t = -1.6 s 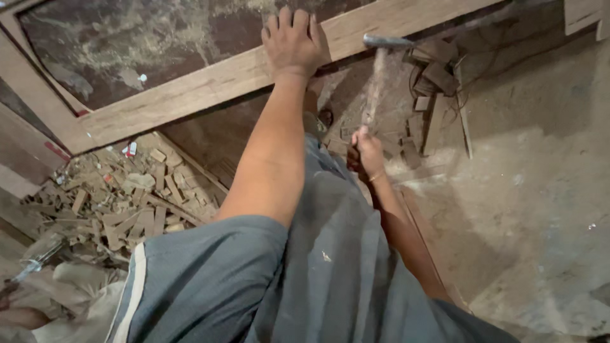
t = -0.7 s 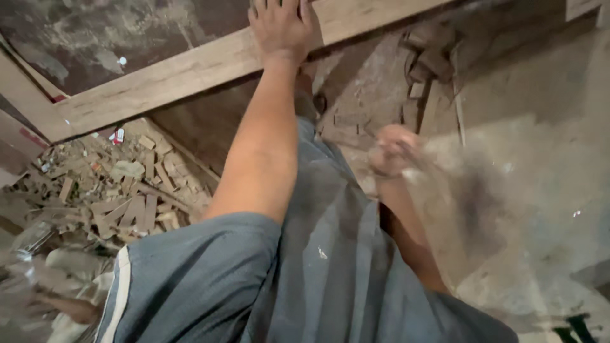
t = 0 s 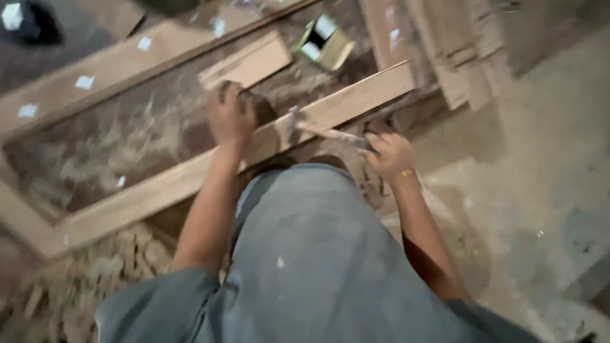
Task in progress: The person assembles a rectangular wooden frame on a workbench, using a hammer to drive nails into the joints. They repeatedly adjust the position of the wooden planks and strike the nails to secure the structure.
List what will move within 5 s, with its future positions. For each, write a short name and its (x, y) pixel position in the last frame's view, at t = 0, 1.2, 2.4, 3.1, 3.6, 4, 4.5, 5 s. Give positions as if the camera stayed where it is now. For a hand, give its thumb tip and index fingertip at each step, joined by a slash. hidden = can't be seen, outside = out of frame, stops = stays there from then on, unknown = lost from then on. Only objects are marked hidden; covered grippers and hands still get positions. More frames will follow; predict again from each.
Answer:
hammer with wooden handle: (326, 133) (385, 96) stops
long wooden plank: hidden outside (240, 6) outside (238, 1) (235, 0) outside outside
short wooden piece: (246, 63) (286, 65) (266, 85) (266, 85) (266, 85) (266, 85) (264, 91) (334, 46)
left hand: (251, 100)/(240, 86) (278, 49)/(261, 14) (223, 39)/(197, 1) (233, 29)/outside (235, 32)/outside (229, 35)/outside (263, 89)/(253, 58) (345, 77)/(357, 39)
right hand: (362, 152)/(369, 135) (520, 2)/outside outside outside outside outside outside (389, 55)/(384, 40)

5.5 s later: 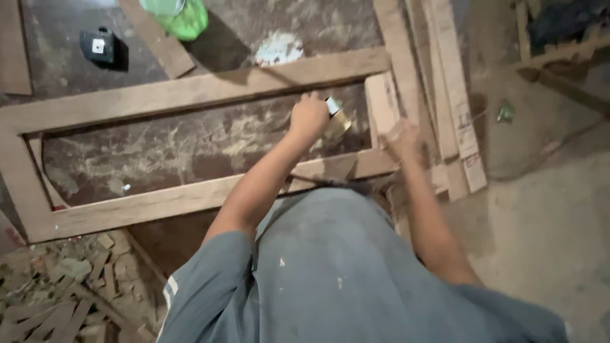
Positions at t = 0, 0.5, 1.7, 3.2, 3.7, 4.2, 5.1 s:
hammer with wooden handle: (322, 181) hidden (353, 178) (420, 149) (431, 147) (423, 152) (435, 135)
short wooden piece: (383, 107) (386, 121) (395, 122) (388, 127) (379, 126) (378, 130) (373, 132)
small green nail box: (335, 114) (333, 126) (342, 124) (352, 92) stops
left hand: (321, 113)/(319, 111) (316, 119)/(313, 118) (322, 116)/(319, 106) (389, 132)/(392, 126) (375, 126)/(389, 116) (382, 119)/(383, 119) (377, 120)/(376, 121)
right hand: (384, 137)/(400, 124) (379, 146)/(402, 126) (383, 185)/(375, 166) (423, 173)/(430, 177) (427, 172)/(434, 178) (424, 172)/(432, 181) (429, 163)/(436, 163)

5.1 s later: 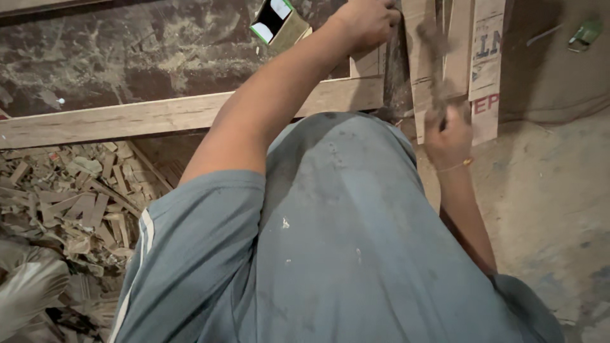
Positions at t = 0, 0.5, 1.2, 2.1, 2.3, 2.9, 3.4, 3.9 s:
hammer with wooden handle: (437, 76) (402, 93) (403, 101) (451, 74) (439, 46) (404, 31) (392, 50) (398, 50)
short wooden piece: (368, 55) (368, 58) (367, 62) outside (362, 7) stops
left hand: (377, 37)/(376, 37) (367, 39)/(373, 36) (373, 38)/(385, 30) (367, 23)/(385, 3) (319, 6)/outside outside outside outside
right hand: (425, 111)/(438, 109) (410, 120)/(419, 121) (406, 121)/(417, 123) (434, 88)/(436, 108) (421, 78)/(425, 90) (401, 66)/(407, 71) (390, 83)/(395, 87) (400, 88)/(404, 93)

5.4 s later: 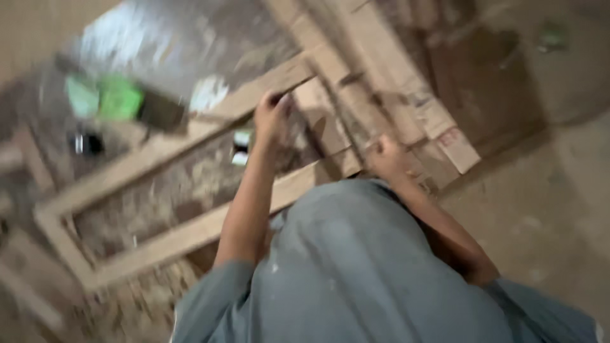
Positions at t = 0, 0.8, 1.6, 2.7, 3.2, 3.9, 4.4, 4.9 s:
hammer with wooden handle: (362, 112) (340, 107) (358, 105) (366, 121) (351, 101) (350, 94) (376, 90) (364, 109)
left hand: (286, 97)/(286, 93) (307, 87)/(309, 77) (319, 110)/(295, 107) (294, 99)/(298, 93) (310, 84)/(313, 72) (320, 103)/(295, 93) (321, 103)/(292, 96) (294, 101)/(287, 95)
right hand: (368, 144)/(376, 148) (363, 141)/(357, 115) (373, 136)/(382, 140) (375, 158)/(389, 165) (367, 137)/(363, 112) (373, 127)/(359, 103) (375, 124)/(375, 105) (378, 143)/(384, 152)

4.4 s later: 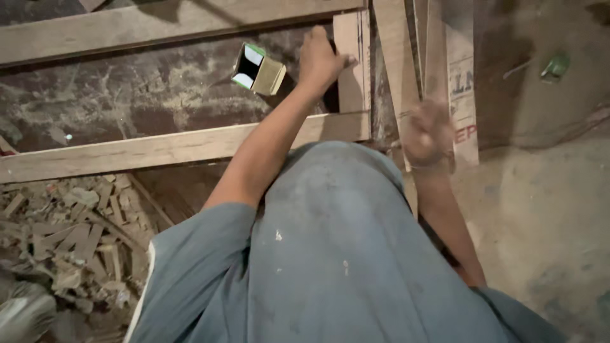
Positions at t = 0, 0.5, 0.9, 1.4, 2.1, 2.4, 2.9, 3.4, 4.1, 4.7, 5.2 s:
hammer with wooden handle: (434, 67) (394, 80) (393, 93) (392, 85) (366, 71) (378, 76) (372, 75) (390, 67) (385, 71) (395, 88) (389, 115)
short wooden piece: (352, 62) (343, 86) stops
left hand: (354, 59)/(323, 38) (322, 46)/(316, 34) (312, 45)/(320, 50) (327, 40)/(323, 32) (336, 39)/(332, 29) (335, 38)/(330, 33) (335, 40)/(331, 34) (241, 82)/(240, 76) (240, 85)/(241, 82) (263, 83)/(260, 88) (305, 88)/(303, 90)
right hand: (415, 104)/(426, 84) (396, 122)/(398, 133) (390, 136)/(401, 109) (385, 130)/(398, 123) (374, 110)/(388, 111) (377, 110)/(389, 111) (376, 112)/(390, 113) (382, 114)/(395, 111) (381, 110)/(392, 110) (379, 121)/(390, 125) (383, 154)/(393, 158)

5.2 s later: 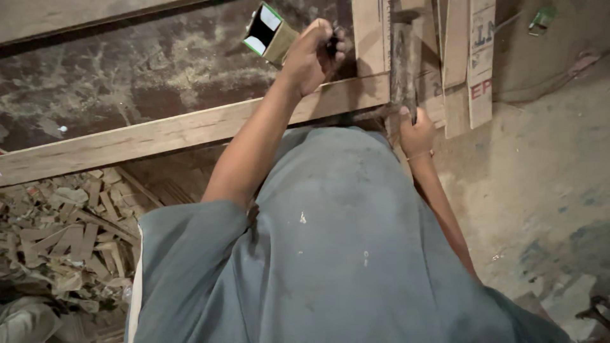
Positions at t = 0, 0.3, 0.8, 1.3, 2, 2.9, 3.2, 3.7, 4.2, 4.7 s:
hammer with wooden handle: (408, 67) (428, 72) (384, 57) (382, 57) (388, 57) (403, 68) (395, 60) (383, 91) (380, 91) (391, 87)
left hand: (328, 32)/(325, 35) (334, 35)/(333, 16) (342, 26)/(343, 23) (346, 33)/(347, 28) (311, 46)/(315, 40) (319, 63)/(317, 58) (324, 66)/(322, 60) (336, 77)/(340, 70) (340, 73)/(341, 66) (310, 58)/(316, 58)
right hand: (401, 109)/(408, 114) (414, 115)/(413, 115) (400, 98)/(402, 72) (402, 104)/(396, 74) (407, 102)/(397, 80) (406, 98)/(403, 84) (403, 100)/(414, 74) (397, 120)/(407, 120) (395, 120)/(406, 119) (402, 120)/(406, 114)

